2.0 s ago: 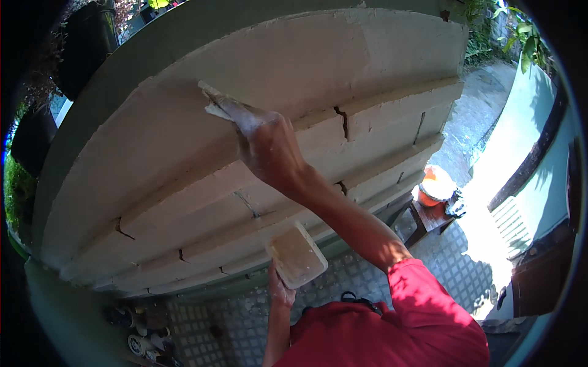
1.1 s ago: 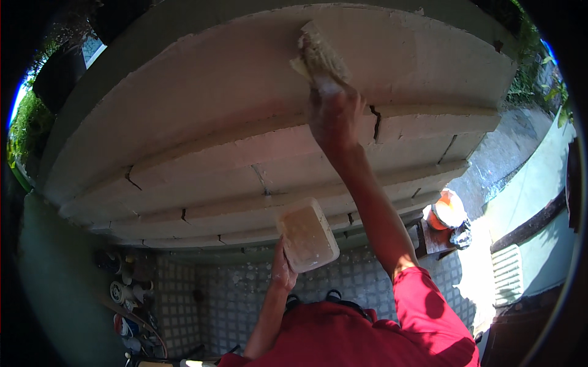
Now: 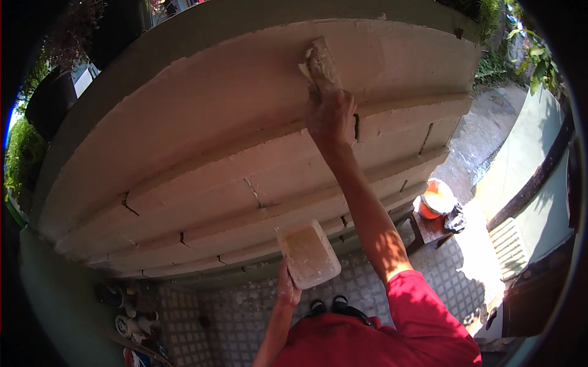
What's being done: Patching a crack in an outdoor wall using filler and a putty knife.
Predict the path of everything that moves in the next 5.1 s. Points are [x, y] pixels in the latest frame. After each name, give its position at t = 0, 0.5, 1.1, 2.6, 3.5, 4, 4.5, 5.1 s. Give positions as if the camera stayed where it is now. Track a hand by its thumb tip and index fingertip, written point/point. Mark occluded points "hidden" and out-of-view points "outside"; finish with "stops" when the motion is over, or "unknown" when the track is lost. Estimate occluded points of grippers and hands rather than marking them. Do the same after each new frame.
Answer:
wide red putty knife: [320, 66] [363, 60] [343, 218] [374, 222] [399, 209] [395, 216] [381, 227] [395, 213]
rectangular plastic filler tub: [309, 254] [309, 253] [310, 251] [363, 217] [375, 225] [375, 225] [377, 227] [372, 227]
right hand: [313, 90]/[311, 73] [354, 75]/[356, 61] [355, 222]/[356, 212] [379, 224]/[377, 219] [401, 204]/[400, 200] [401, 211]/[397, 208] [387, 224]/[381, 220] [405, 208]/[397, 204]

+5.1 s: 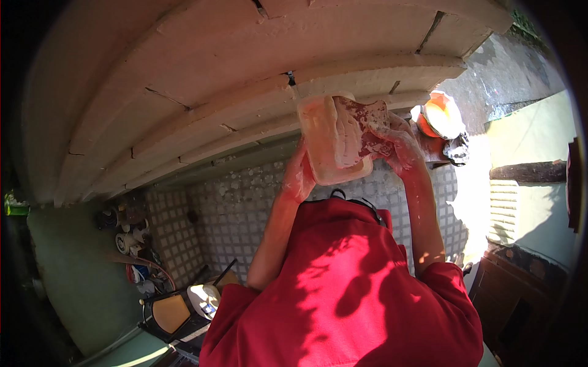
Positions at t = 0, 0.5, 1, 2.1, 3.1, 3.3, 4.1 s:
wide red putty knife: [358, 128] [405, 11] hidden hidden hidden outside hidden
rectangular plastic filler tub: [327, 138] [336, 130] hidden [298, 138] hidden hidden hidden
right hand: [375, 126]/[366, 115] [434, 28]/[427, 7] unknown

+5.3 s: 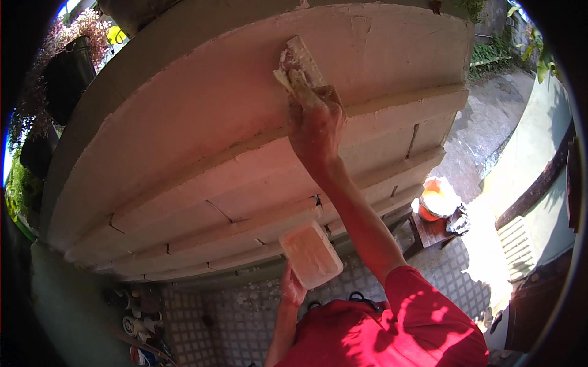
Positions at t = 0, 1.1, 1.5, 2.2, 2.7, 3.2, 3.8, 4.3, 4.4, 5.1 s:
wide red putty knife: [298, 66] [302, 53] [316, 41] [305, 44] [316, 35] [351, 64] [323, 74] [318, 80] [290, 89] [280, 112]
rectangular plastic filler tub: hidden [312, 253] [310, 255] [307, 258] [308, 256] [309, 255] [308, 256] [308, 256] [305, 257] [298, 260]
right hand: [301, 98]/[299, 77] [314, 83]/[310, 67] [323, 72]/[317, 56] [326, 65]/[301, 49] [342, 63]/[316, 50] [351, 91]/[349, 71] [317, 107]/[319, 80] [315, 113]/[314, 90] [290, 120]/[285, 97] [297, 135]/[282, 119]

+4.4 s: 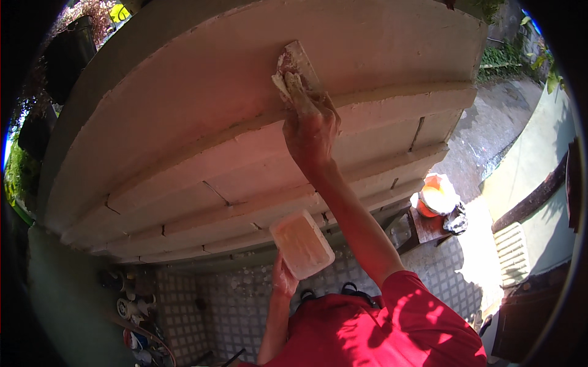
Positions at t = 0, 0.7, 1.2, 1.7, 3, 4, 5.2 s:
wide red putty knife: [297, 72] [285, 94] [297, 93] [355, 34] [363, 29] [275, 125] [332, 237]
rectangular plastic filler tub: [302, 244] [294, 247] [303, 247] hidden [304, 247] [316, 236] [323, 247]
right hand: [295, 103]/[291, 79] [301, 119]/[287, 101] [314, 115]/[295, 100] [360, 67]/[350, 45] [353, 48]/[354, 37] [300, 145]/[297, 129] [343, 234]/[341, 225]

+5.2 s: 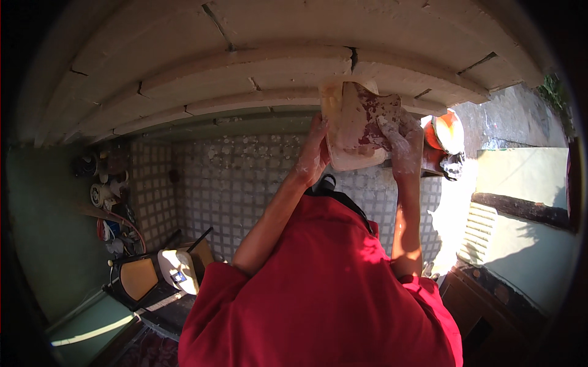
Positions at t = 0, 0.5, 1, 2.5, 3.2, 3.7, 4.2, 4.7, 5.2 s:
wide red putty knife: [366, 119] [357, 122] [347, 114] outside outside outside hidden hidden outside
rectangular plastic filler tub: [349, 127] [339, 118] [345, 123] [347, 99] [339, 101] [334, 102] [332, 101] stops
left hand: [325, 118]/[335, 113] [315, 115]/[324, 108] [322, 116]/[328, 107] [316, 97]/[328, 92] [308, 100]/[321, 93] [302, 102]/[316, 96] unknown
right hand: [382, 121]/[379, 109] [367, 126]/[374, 113] [360, 117]/[358, 105] [470, 1]/outside outside unknown

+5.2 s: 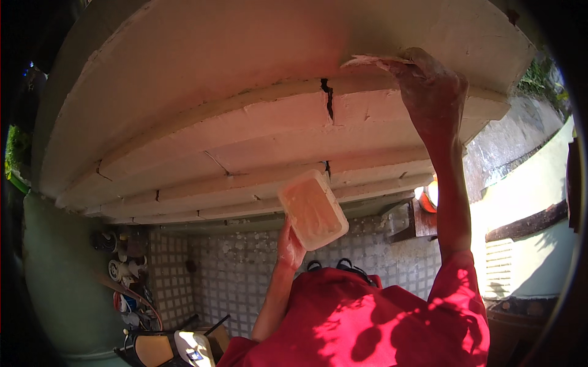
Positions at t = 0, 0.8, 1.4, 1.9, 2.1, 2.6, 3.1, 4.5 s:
wide red putty knife: [379, 62] [362, 97] [375, 99] [364, 51] [383, 46] [373, 40] [394, 44] [355, 46]
right hand: [401, 59]/[401, 46] [386, 115]/[382, 97] [388, 119]/[394, 91] [377, 66]/[378, 48] [404, 59]/[403, 46] [393, 50]/[410, 16] [409, 51]/[416, 28] [366, 75]/[366, 64]

